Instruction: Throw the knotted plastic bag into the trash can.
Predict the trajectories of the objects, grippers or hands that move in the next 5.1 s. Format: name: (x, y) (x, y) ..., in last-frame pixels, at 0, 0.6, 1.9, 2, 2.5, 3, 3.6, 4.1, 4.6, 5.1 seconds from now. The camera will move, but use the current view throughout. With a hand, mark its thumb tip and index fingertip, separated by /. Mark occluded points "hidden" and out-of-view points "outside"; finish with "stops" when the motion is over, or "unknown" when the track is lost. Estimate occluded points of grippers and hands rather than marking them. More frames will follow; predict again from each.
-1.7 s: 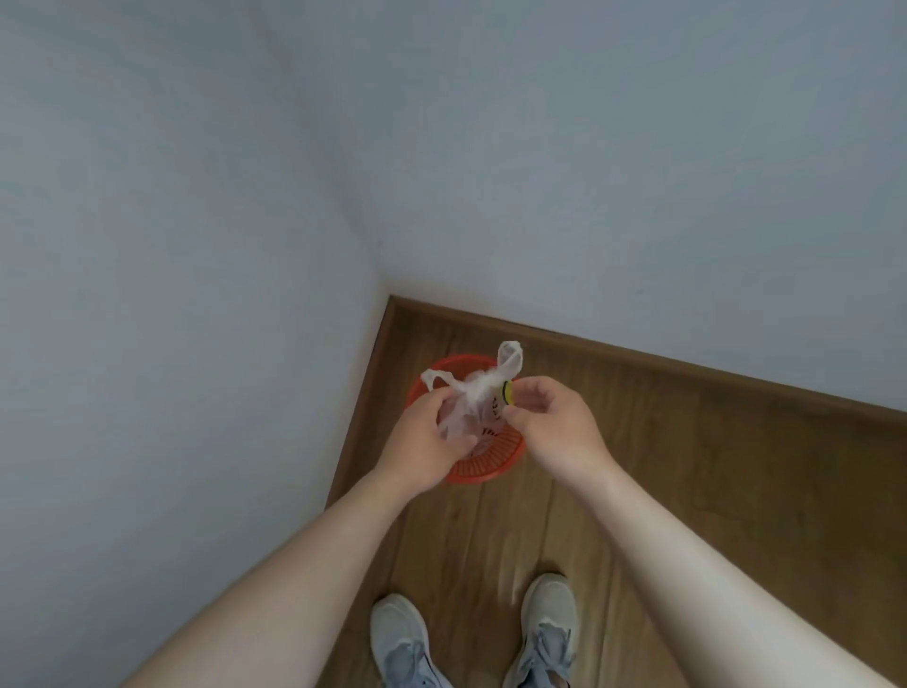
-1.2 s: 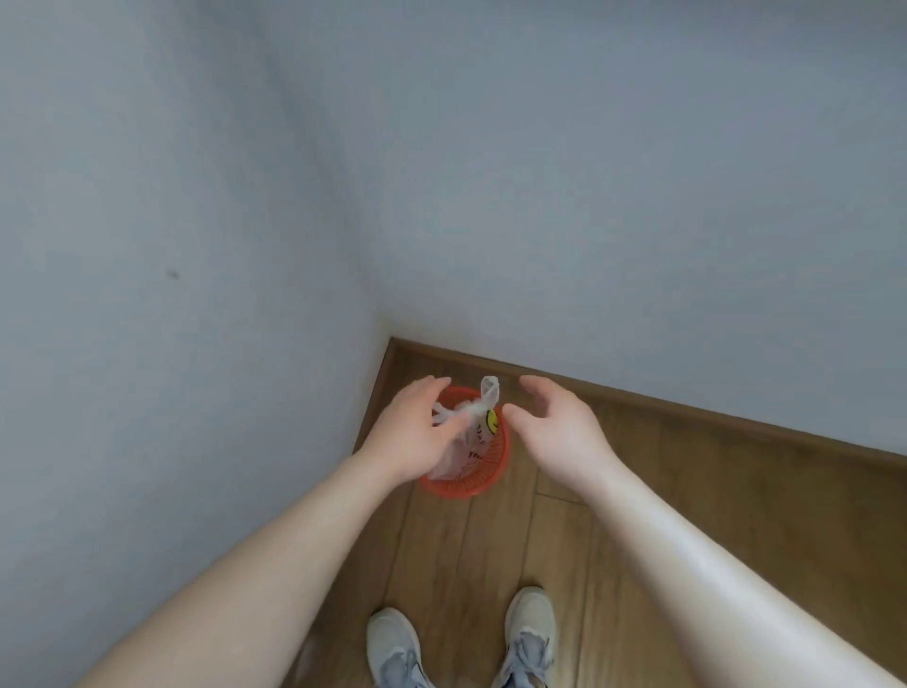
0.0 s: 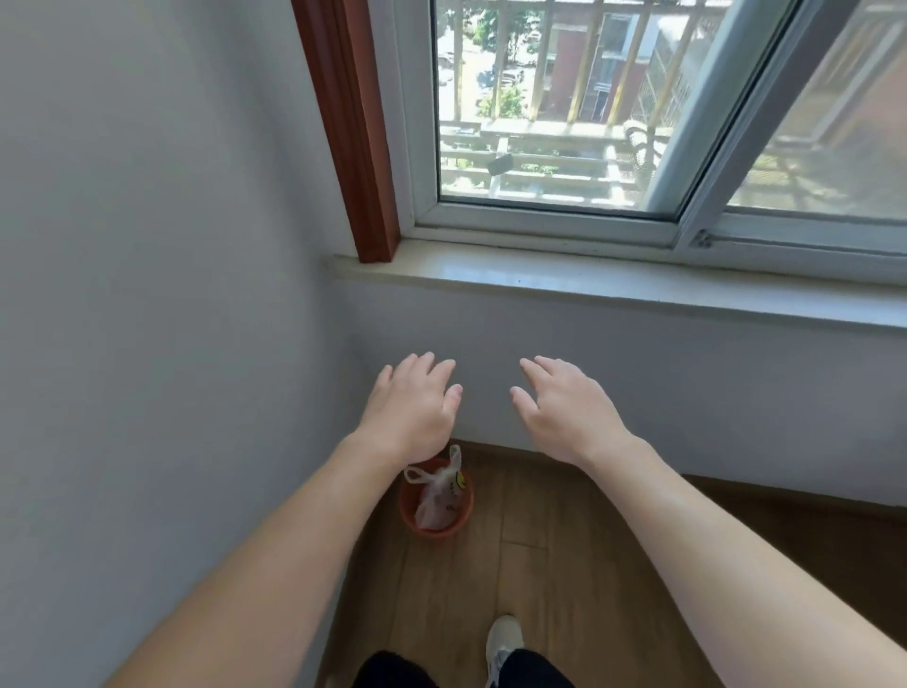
left hand: (456, 380)/(449, 358) (605, 553)/(610, 519) unknown
right hand: (518, 385)/(526, 369) (695, 641)/(723, 599) unknown

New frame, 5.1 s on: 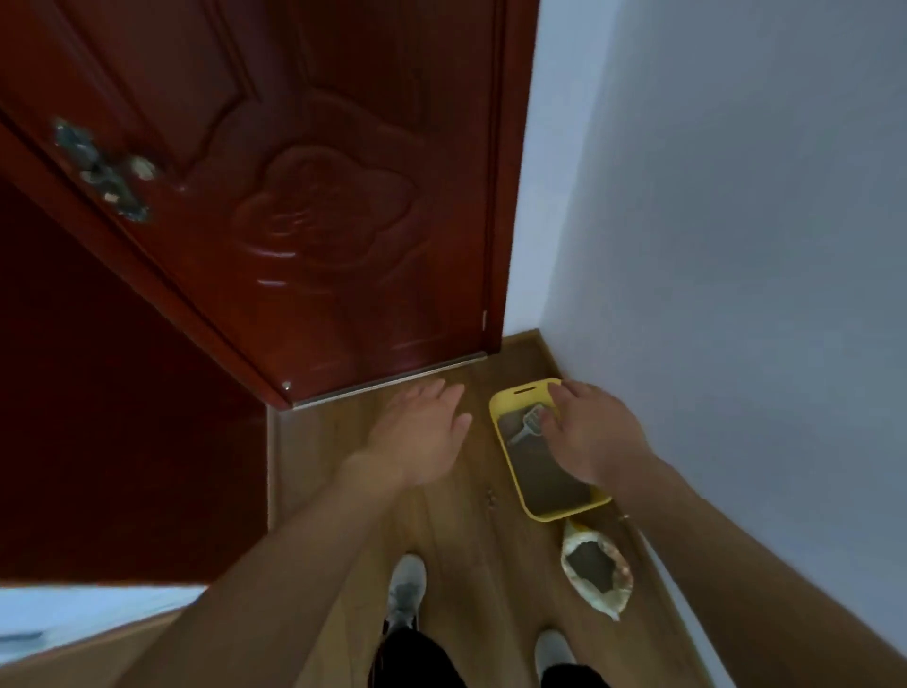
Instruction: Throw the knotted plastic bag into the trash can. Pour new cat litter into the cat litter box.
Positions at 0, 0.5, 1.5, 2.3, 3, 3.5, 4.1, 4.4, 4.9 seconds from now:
open bag of cat litter: (595, 569) (595, 569) (595, 569) (595, 569) (594, 571) (592, 571) (595, 573) (597, 567) (585, 538)
left hand: (466, 412)/(458, 380) (549, 385)/(559, 369) (600, 546)/(617, 532) (578, 558)/(600, 551) (570, 553)/(592, 548) (568, 551)/(592, 546) (572, 553)/(590, 545) (573, 548)/(590, 540) (559, 520)/(573, 510)
right hand: (544, 406)/(550, 383) (604, 430)/(614, 435) (614, 567)/(625, 561) (589, 579)/(599, 578) (587, 594)/(614, 589) (593, 596)/(614, 587) (601, 603)/(616, 586) (604, 594)/(619, 577) (592, 554)/(604, 532)

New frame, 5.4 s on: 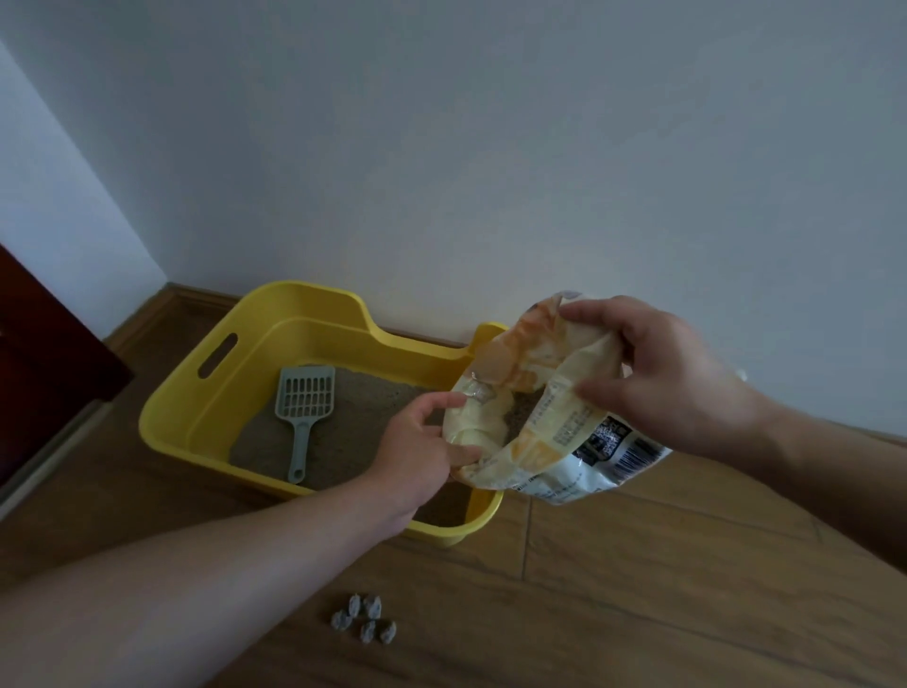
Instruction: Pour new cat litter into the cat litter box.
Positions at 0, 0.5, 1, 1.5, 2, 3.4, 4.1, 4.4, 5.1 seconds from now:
open bag of cat litter: (553, 407) (526, 409) (522, 413) (524, 416) (534, 408) (556, 414) (552, 413) (562, 412) (635, 422)
left hand: (481, 457)/(472, 403) (458, 457)/(444, 420) (442, 463)/(453, 442) (439, 475)/(451, 448) (452, 452)/(452, 412) (475, 447)/(496, 429) (481, 417)/(485, 413) (489, 414)/(491, 396) (543, 390)/(548, 365)
right hand: (578, 383)/(554, 308) (514, 373)/(495, 297) (493, 369)/(470, 301) (498, 375)/(474, 310) (538, 372)/(515, 302) (583, 386)/(566, 312) (580, 386)/(564, 312) (601, 389)/(586, 313) (694, 409)/(691, 339)

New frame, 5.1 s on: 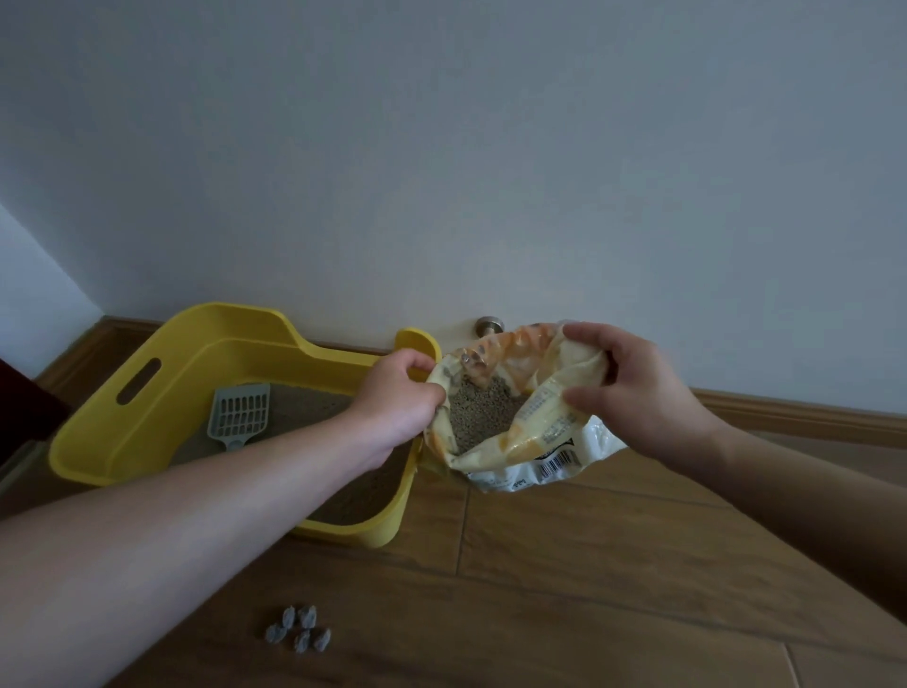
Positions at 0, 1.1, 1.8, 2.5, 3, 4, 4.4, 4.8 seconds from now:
open bag of cat litter: (519, 410) (554, 444) stops
left hand: (440, 388)/(445, 364) (494, 410)/(505, 392) (481, 417)/(493, 401) (491, 416)/(497, 396) (507, 409)/(507, 380) (366, 389)/(361, 354) (279, 414)/(280, 373) (200, 518)/(212, 464)
right hand: (568, 392)/(565, 327) (633, 451)/(623, 404) (616, 458)/(610, 410) (613, 458)/(616, 408) (620, 445)/(626, 398) (449, 387)/(456, 347) (348, 402)/(360, 357) (252, 534)/(267, 462)

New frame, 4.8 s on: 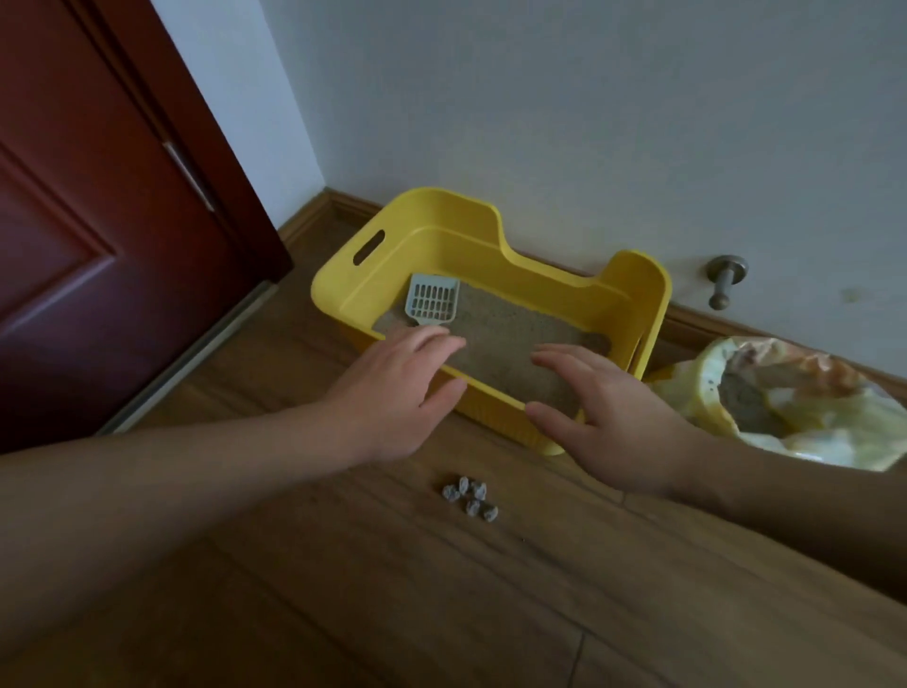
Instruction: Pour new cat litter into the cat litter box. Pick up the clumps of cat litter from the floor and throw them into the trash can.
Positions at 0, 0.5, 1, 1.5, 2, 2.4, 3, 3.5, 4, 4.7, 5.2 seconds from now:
bunch of grey litter clumps: (480, 504) (480, 504) (480, 504) (480, 504) (479, 506) (484, 505) (479, 508) (481, 512) (501, 492) (486, 487) (485, 489)
left hand: (466, 373)/(467, 331) (455, 460)/(464, 410) (455, 481)/(464, 435) (457, 496)/(465, 459) (456, 492)/(457, 479) (449, 490)/(460, 472) (462, 491)/(468, 483) (466, 493)/(476, 486) (461, 483)/(460, 475) (465, 480)/(461, 475) (461, 477)/(467, 466)
right hand: (522, 400)/(525, 341) (484, 486)/(483, 430) (478, 497)/(485, 454) (481, 510)/(487, 481) (482, 515)/(489, 503) (482, 517)/(479, 496) (472, 511)/(463, 495) (471, 519)/(472, 504) (496, 499)/(492, 481) (474, 488)/(476, 471) (475, 489)/(475, 475)

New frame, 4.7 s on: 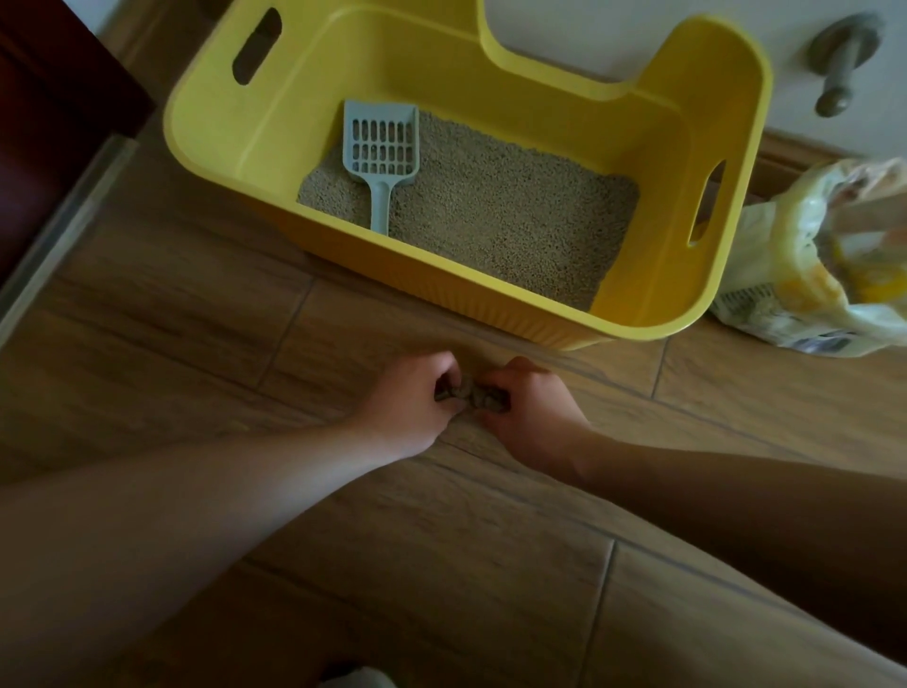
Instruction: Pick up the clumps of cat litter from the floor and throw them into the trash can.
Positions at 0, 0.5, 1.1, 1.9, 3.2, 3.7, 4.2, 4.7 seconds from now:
bunch of grey litter clumps: (451, 390) (443, 391) (451, 397) (520, 341) hidden hidden hidden hidden
bunch of grey litter clumps: (489, 399) (490, 404) (513, 411) (648, 385) hidden hidden hidden hidden
left hand: (463, 397)/(458, 393) (459, 395)/(463, 379) (468, 398)/(472, 374) (525, 345)/(534, 303) unknown
right hand: (477, 405)/(475, 381) (479, 409)/(476, 390) (497, 425)/(490, 393) (612, 418)/(601, 340) unknown

